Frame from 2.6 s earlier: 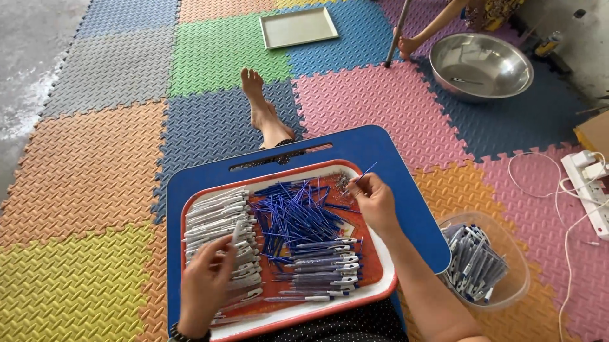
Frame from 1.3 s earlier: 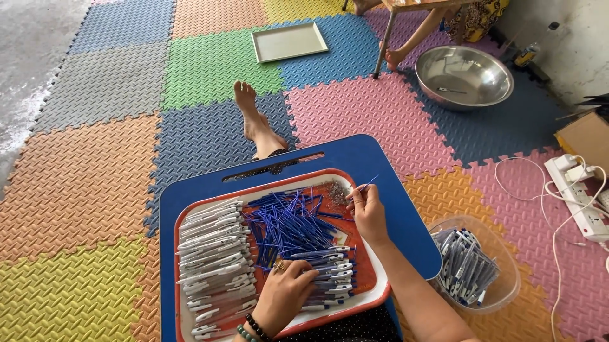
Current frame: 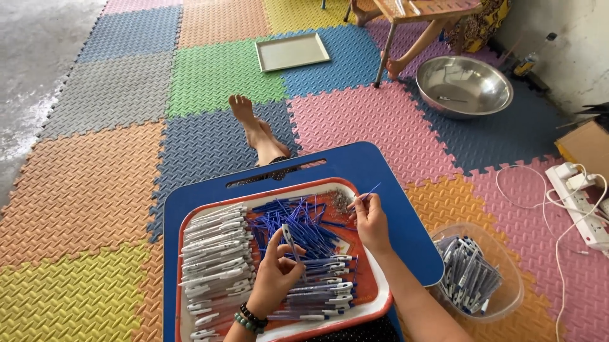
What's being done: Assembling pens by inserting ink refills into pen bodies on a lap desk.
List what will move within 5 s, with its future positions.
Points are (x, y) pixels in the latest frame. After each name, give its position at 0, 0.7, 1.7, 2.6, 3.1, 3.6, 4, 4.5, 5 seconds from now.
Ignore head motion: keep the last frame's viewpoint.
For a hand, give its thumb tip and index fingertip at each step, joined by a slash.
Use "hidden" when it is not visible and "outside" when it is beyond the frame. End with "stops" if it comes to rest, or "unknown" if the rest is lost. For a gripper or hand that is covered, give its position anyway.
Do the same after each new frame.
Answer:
white and clear pen: (293, 249) (286, 252) (292, 256) (286, 246) (286, 251) (287, 252) (288, 252) (298, 265) (299, 274)
blue ink refill: (364, 195) (363, 194) (359, 193) (307, 230) (306, 234) (307, 243) hidden hidden hidden
left hand: (301, 269)/(282, 226) (288, 255)/(282, 234) (293, 255)/(288, 237) (286, 250)/(275, 229) (283, 252)/(275, 232) (288, 255)/(275, 233) (287, 254)/(279, 233) (297, 264)/(293, 240) (299, 269)/(295, 238)
right hand: (357, 201)/(356, 202) (355, 201)/(354, 201) (355, 199)/(352, 201) (287, 241)/(292, 236) (285, 242)/(289, 238) (282, 248)/(289, 244) (299, 230)/(305, 202) (287, 225)/(294, 231) (312, 210)/(310, 214)

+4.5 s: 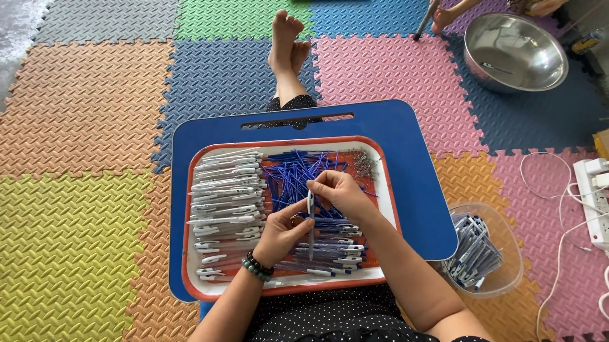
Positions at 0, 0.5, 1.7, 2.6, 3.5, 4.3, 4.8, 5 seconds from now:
white and clear pen: (311, 223) (311, 231) (287, 230) (252, 187) hidden hidden hidden hidden
white and clear pen: hidden hidden hidden (340, 222) (340, 222) (339, 218) (305, 196) (304, 200)
blue ink refill: hidden hidden (323, 184) (376, 155) (385, 158) (381, 157) stops
left hand: (310, 222)/(308, 197) (311, 227)/(311, 195) (289, 212)/(295, 207) (256, 192)/(255, 175) (323, 226)/(326, 225) (332, 220)/(340, 210) (310, 202)/(309, 187) (306, 204)/(307, 192)
right hand: (307, 181)/(313, 189) (334, 170)/(331, 173) (324, 186)/(319, 184) (366, 162)/(370, 161) (374, 164)/(378, 166) (373, 168)/(376, 166) stops

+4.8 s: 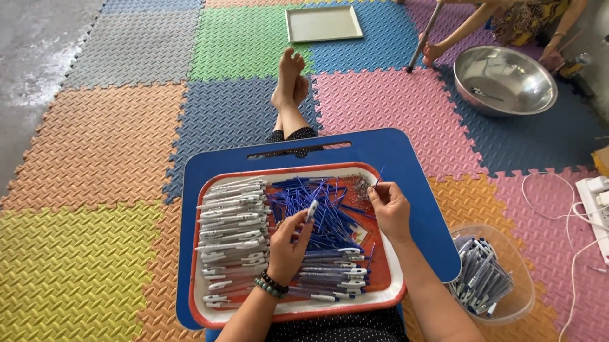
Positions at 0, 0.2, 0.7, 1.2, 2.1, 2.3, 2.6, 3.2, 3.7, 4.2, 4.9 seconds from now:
white and clear pen: (306, 220) (305, 224) (300, 230) (307, 233) (303, 237) (303, 236) (302, 240) (306, 233) stops
blue ink refill: (377, 181) (376, 182) (374, 186) (375, 184) (375, 187) (375, 184) (375, 187) (356, 191) (343, 215) stops
left hand: (311, 226)/(310, 212) (307, 228)/(308, 216) (304, 234)/(305, 219) (310, 237)/(310, 222) (307, 237)/(309, 219) (308, 239)/(308, 222) (307, 240)/(308, 225) (307, 236)/(303, 214) (302, 229)/(298, 211) (309, 233)/(302, 214) (306, 235)/(303, 216)
right hand: (371, 191)/(373, 190) (371, 193)/(374, 192) (369, 197)/(371, 196) (369, 196)/(372, 194) (369, 195)/(372, 195) (368, 196)/(372, 195) (368, 199)/(372, 197) (348, 203)/(347, 198) (319, 221)/(323, 217) stops

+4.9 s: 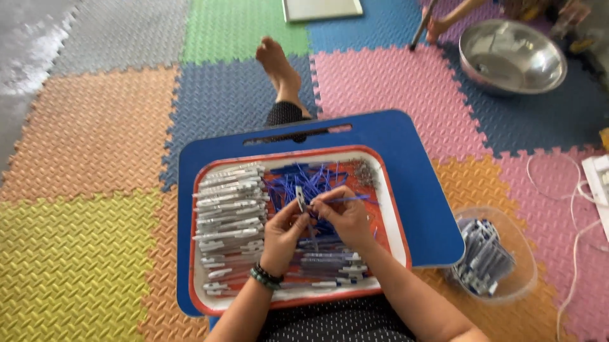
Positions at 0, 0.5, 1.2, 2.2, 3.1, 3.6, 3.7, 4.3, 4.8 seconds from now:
white and clear pen: (306, 215) (307, 215) (311, 216) (318, 229) (312, 238) (308, 235) (294, 223) hidden hidden
blue ink refill: (341, 199) (339, 210) (337, 222) hidden hidden hidden hidden hidden hidden
blue ink refill: hidden hidden hidden hidden hidden (348, 177) (365, 173) (395, 164) (393, 166)
left hand: (306, 216)/(302, 197) (309, 217)/(301, 197) (315, 218)/(306, 197) (322, 232)/(320, 205) (314, 226)/(313, 203) (309, 220)/(309, 201) (298, 215)/(295, 196) (228, 192)/(231, 182) (206, 199)/(202, 181)
right hand: (314, 203)/(319, 199) (310, 211)/(318, 207) (312, 215)/(317, 215) (322, 195)/(323, 200) (317, 193)/(313, 198) (349, 170)/(343, 177) (368, 164)/(363, 169) (395, 159)/(386, 162) (391, 165)/(384, 166)

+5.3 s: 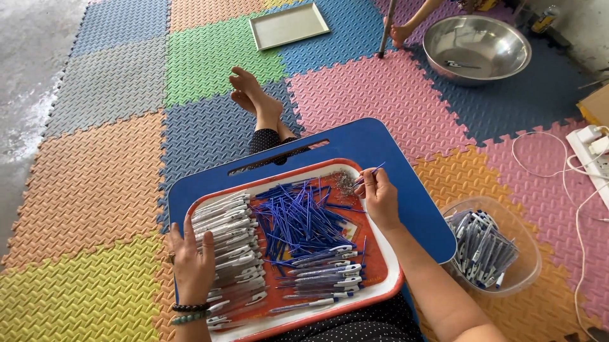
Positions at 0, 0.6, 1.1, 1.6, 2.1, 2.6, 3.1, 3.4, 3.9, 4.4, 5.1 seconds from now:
white and clear pen: (324, 253) (328, 254) (326, 254) (298, 234) (288, 237) (280, 236) (277, 236) (283, 234) (286, 235) (288, 236) (293, 244)
blue ink refill: (369, 175) (367, 180) (371, 177) (363, 182) (360, 187) (362, 187) (367, 182) (318, 202) (305, 218) (307, 227) hidden
left hand: (207, 233)/(188, 215) (323, 267)/(324, 253) (319, 260)/(322, 252) (306, 243)/(296, 217) (290, 238)/(286, 218) (284, 239)/(271, 218) (279, 241)/(268, 220) (280, 238)/(270, 217) (285, 240)/(277, 220) (293, 244)/(280, 222) (297, 249)/(290, 225)
right hand: (365, 175)/(361, 177) (362, 179)/(359, 181) (359, 182)/(363, 172) (352, 187)/(353, 181) (348, 188)/(351, 183) (349, 188)/(353, 184) (345, 188)/(347, 186) (295, 214)/(296, 212) (281, 228)/(284, 224) (287, 236)/(287, 229) (304, 216)/(305, 199)

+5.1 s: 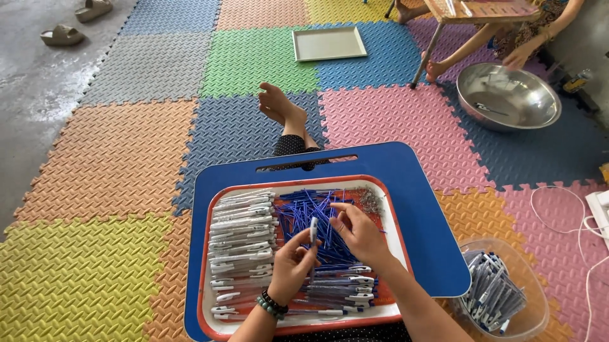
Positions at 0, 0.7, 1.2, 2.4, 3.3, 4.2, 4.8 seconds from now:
white and clear pen: (313, 246) (325, 262) (321, 264) (296, 252) (302, 262) (241, 222) hidden
blue ink refill: hidden hidden hidden (337, 226) (362, 201) (399, 189) (400, 187)
left hand: (317, 251)/(313, 228) (329, 266)/(331, 243) (323, 262)/(325, 240) (289, 238)/(309, 237) (302, 249)/(310, 240) (246, 225)/(247, 221) (326, 264)/(330, 264)
right hand: (330, 220)/(331, 205) (360, 193)/(351, 196) (337, 215)/(333, 211) (342, 220)/(336, 216) (360, 202)/(356, 200) (395, 189)/(390, 189) (395, 188)/(390, 190)

